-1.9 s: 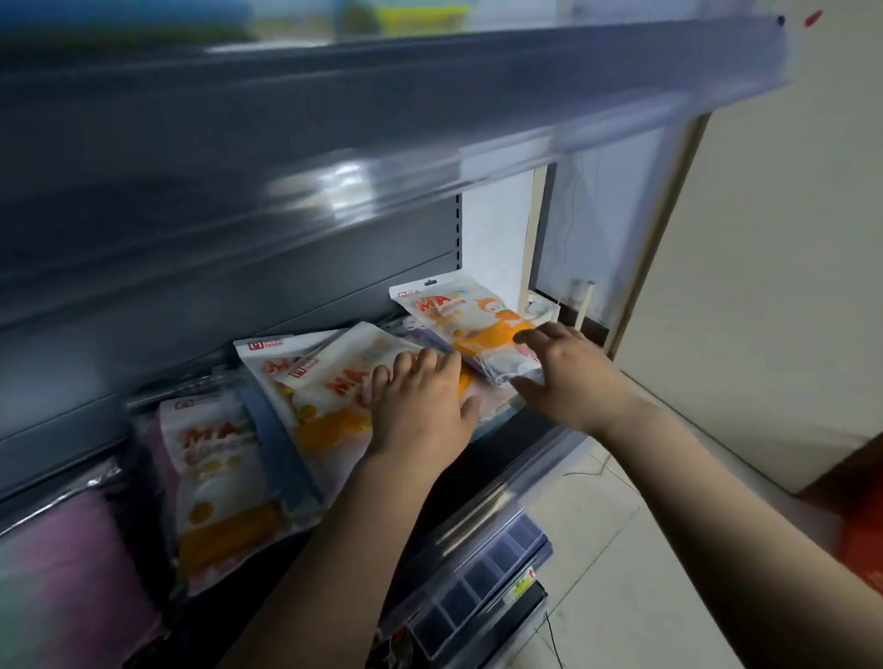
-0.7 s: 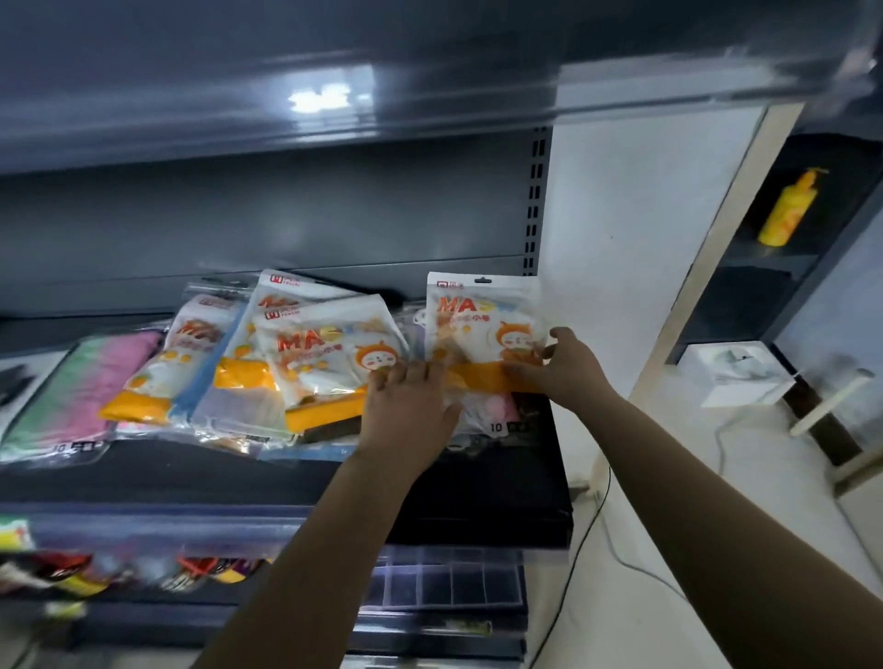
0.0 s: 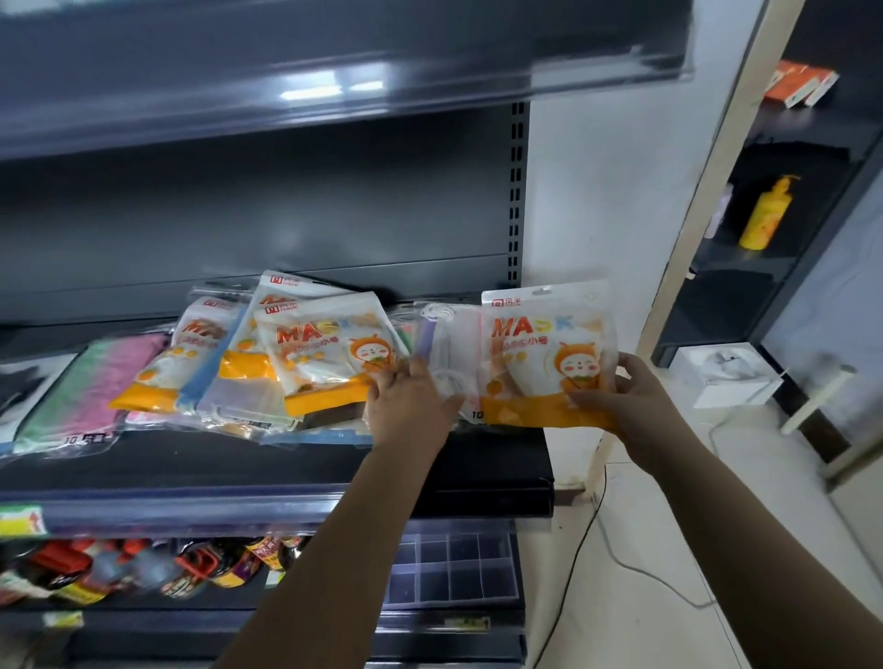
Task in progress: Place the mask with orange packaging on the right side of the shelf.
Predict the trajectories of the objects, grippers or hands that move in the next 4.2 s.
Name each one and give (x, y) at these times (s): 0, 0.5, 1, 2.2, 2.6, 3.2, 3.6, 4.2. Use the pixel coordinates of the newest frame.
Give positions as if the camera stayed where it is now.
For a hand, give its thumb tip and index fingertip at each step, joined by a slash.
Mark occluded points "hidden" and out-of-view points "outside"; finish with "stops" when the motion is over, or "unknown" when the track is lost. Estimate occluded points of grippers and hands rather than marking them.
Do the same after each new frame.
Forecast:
orange and white mask pack: (548, 356) (552, 367) (433, 343) outside (27, 349) (85, 301) outside outside
purple, white and pink mask pack: (450, 359) (449, 355) (286, 368) outside outside (77, 402) (81, 374) (81, 374)
left hand: (460, 389)/(414, 351) (417, 386)/(406, 346) (265, 427)/(226, 381) outside outside outside outside outside
right hand: (563, 393)/(588, 357) (571, 411)/(594, 365) (453, 409)/(484, 328) outside outside/(43, 323) (15, 347)/(72, 282) outside outside

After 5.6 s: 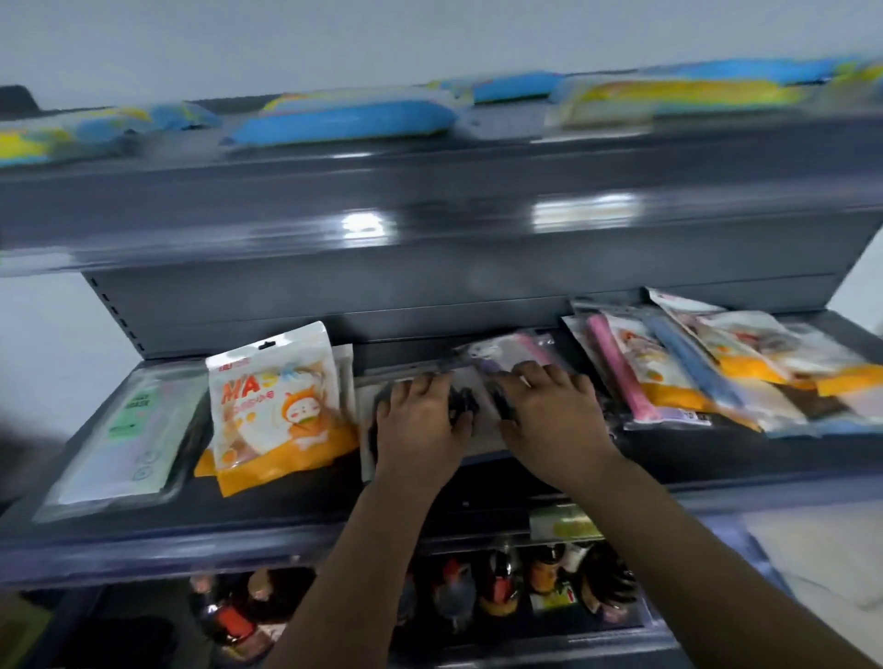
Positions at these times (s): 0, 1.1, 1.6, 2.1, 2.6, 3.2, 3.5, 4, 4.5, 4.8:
orange and white mask pack: (786, 349) (786, 349) (791, 350) (796, 355) (859, 325) (874, 334) (866, 345) (810, 361) (693, 424) (601, 475)
orange and white mask pack: (711, 335) (711, 335) (711, 335) (711, 335) (734, 339) (748, 326) (765, 344) (711, 397) (593, 526) (490, 646)
left hand: (467, 403)/(450, 360) (836, 382)/(807, 334) (829, 361)/(786, 327) (849, 375)/(794, 342) (763, 348)/(704, 326) (788, 350)/(723, 320) (821, 378)/(754, 355) (768, 446)/(706, 432) (662, 614)/(571, 609) outside
right hand: (494, 412)/(489, 357) outside (852, 356)/(845, 349) (846, 357)/(876, 365) outside outside outside outside/(871, 335) (783, 441)/(780, 395) (699, 493)/(671, 434)

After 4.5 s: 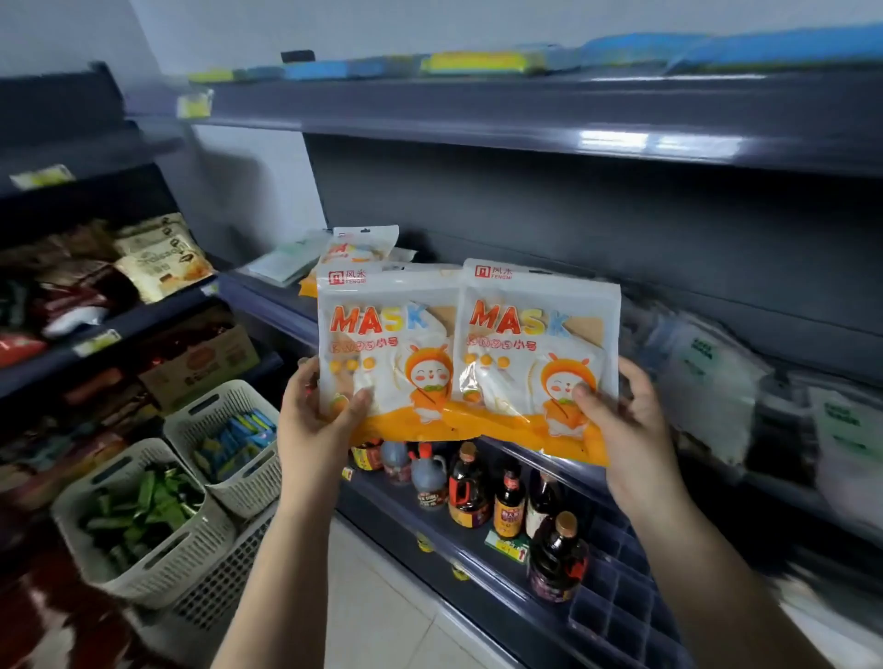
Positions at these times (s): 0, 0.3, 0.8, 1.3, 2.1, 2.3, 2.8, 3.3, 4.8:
orange and white mask pack: (535, 359) (444, 357) (374, 314) (322, 302) (289, 274) (311, 264) (358, 262) (356, 297) (338, 271)
orange and white mask pack: (389, 353) (301, 362) (245, 330) (209, 326) (179, 276) (189, 262) (265, 233) (341, 250) (358, 247)
left hand: (367, 389)/(329, 358) (271, 397)/(234, 367) (222, 360)/(182, 338) (194, 351)/(161, 333) (147, 292)/(132, 269) (160, 276)/(143, 254) (232, 240)/(228, 226) (308, 247)/(309, 246) (316, 247)/(335, 222)
right hand: (572, 388)/(594, 354) (470, 377)/(491, 343) (397, 322)/(409, 294) (340, 305)/(347, 277) (286, 277)/(310, 259) (311, 268)/(332, 250) (358, 250)/(382, 236) (362, 251)/(375, 242) (332, 267)/(361, 261)

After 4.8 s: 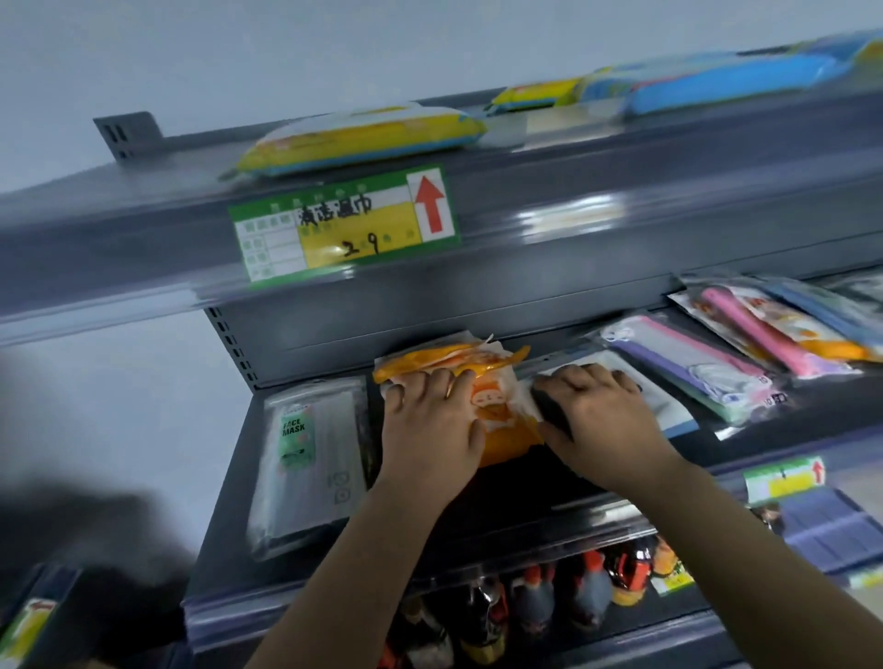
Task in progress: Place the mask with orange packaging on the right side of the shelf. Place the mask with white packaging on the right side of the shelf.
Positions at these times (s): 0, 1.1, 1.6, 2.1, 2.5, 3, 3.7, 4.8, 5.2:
white-green FACE MASK pack: hidden (841, 322) (841, 322) (841, 322) (841, 322) (841, 322) (870, 331) (877, 328) (865, 394)
left hand: (485, 408)/(471, 355) (880, 389)/(843, 342) outside outside outside outside/(872, 308) outside/(875, 314) outside outside
right hand: (533, 421)/(536, 387) outside outside outside outside outside outside outside outside

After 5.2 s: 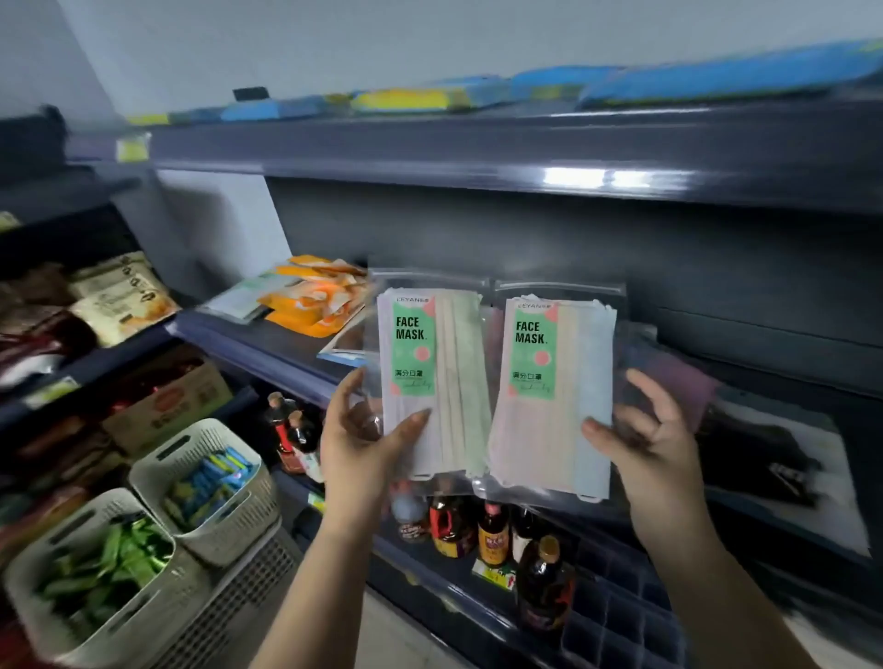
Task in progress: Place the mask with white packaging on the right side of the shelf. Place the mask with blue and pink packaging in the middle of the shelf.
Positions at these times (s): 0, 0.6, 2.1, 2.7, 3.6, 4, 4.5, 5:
white-green FACE MASK pack: (430, 381) (192, 396) (172, 303) (232, 293) hidden hidden hidden hidden
white-pastel FACE MASK pack: (555, 393) (323, 387) (241, 298) (262, 285) (241, 282) (236, 288) stops
left hand: (422, 417)/(374, 372) (152, 432)/(98, 389) (130, 303)/(117, 284) (197, 280)/(201, 272) (207, 279)/(213, 264) (246, 293)/(254, 270) (336, 347)/(354, 313) (460, 371)/(485, 336)
right hand: (579, 423)/(621, 368) (312, 410)/(354, 356) (215, 295)/(244, 266) (227, 279)/(260, 257) (205, 277)/(221, 254) (238, 299)/(256, 272) (348, 374)/(375, 337) (474, 410)/(514, 381)

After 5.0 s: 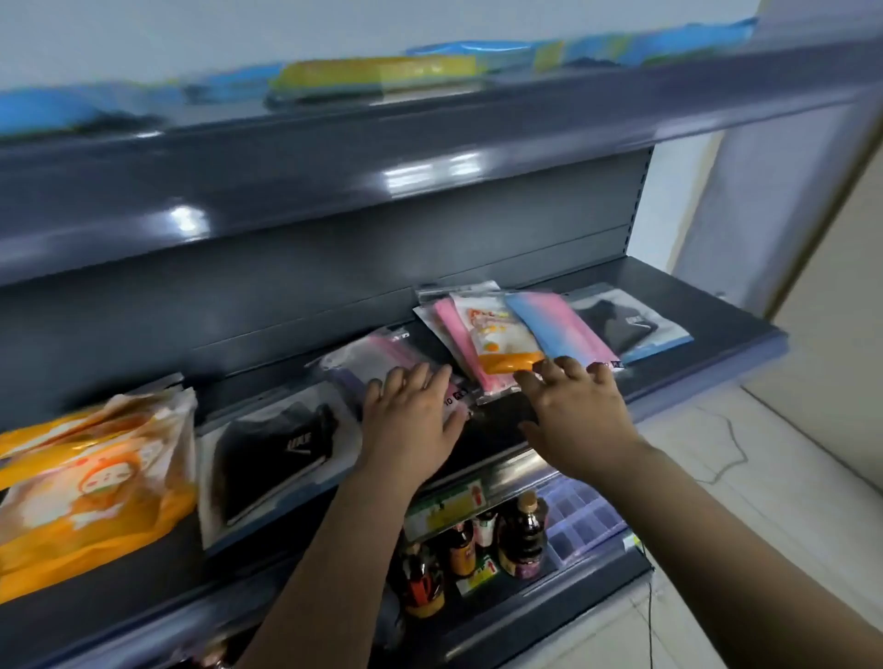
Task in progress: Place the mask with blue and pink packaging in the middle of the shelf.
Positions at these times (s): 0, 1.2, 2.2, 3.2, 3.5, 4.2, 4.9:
orange and white mask pack: (497, 331) (497, 331) (502, 350) (294, 419) (242, 425) (202, 429) (143, 420)
blue and pink mask pack: (561, 328) (562, 330) (586, 324) (459, 356) (420, 369) (403, 377) (397, 376)
left hand: (467, 395)/(449, 351) (543, 355)/(509, 333) (539, 379)/(499, 359) (314, 476)/(257, 457) (258, 483)/(198, 466) (210, 492)/(153, 473) (134, 481)/(65, 469)
right hand: (512, 418)/(515, 369) (585, 354)/(583, 335) (614, 346)/(611, 315) (497, 375)/(486, 352) (456, 382)/(453, 349) (409, 374)/(409, 332) (220, 463)/(223, 387)

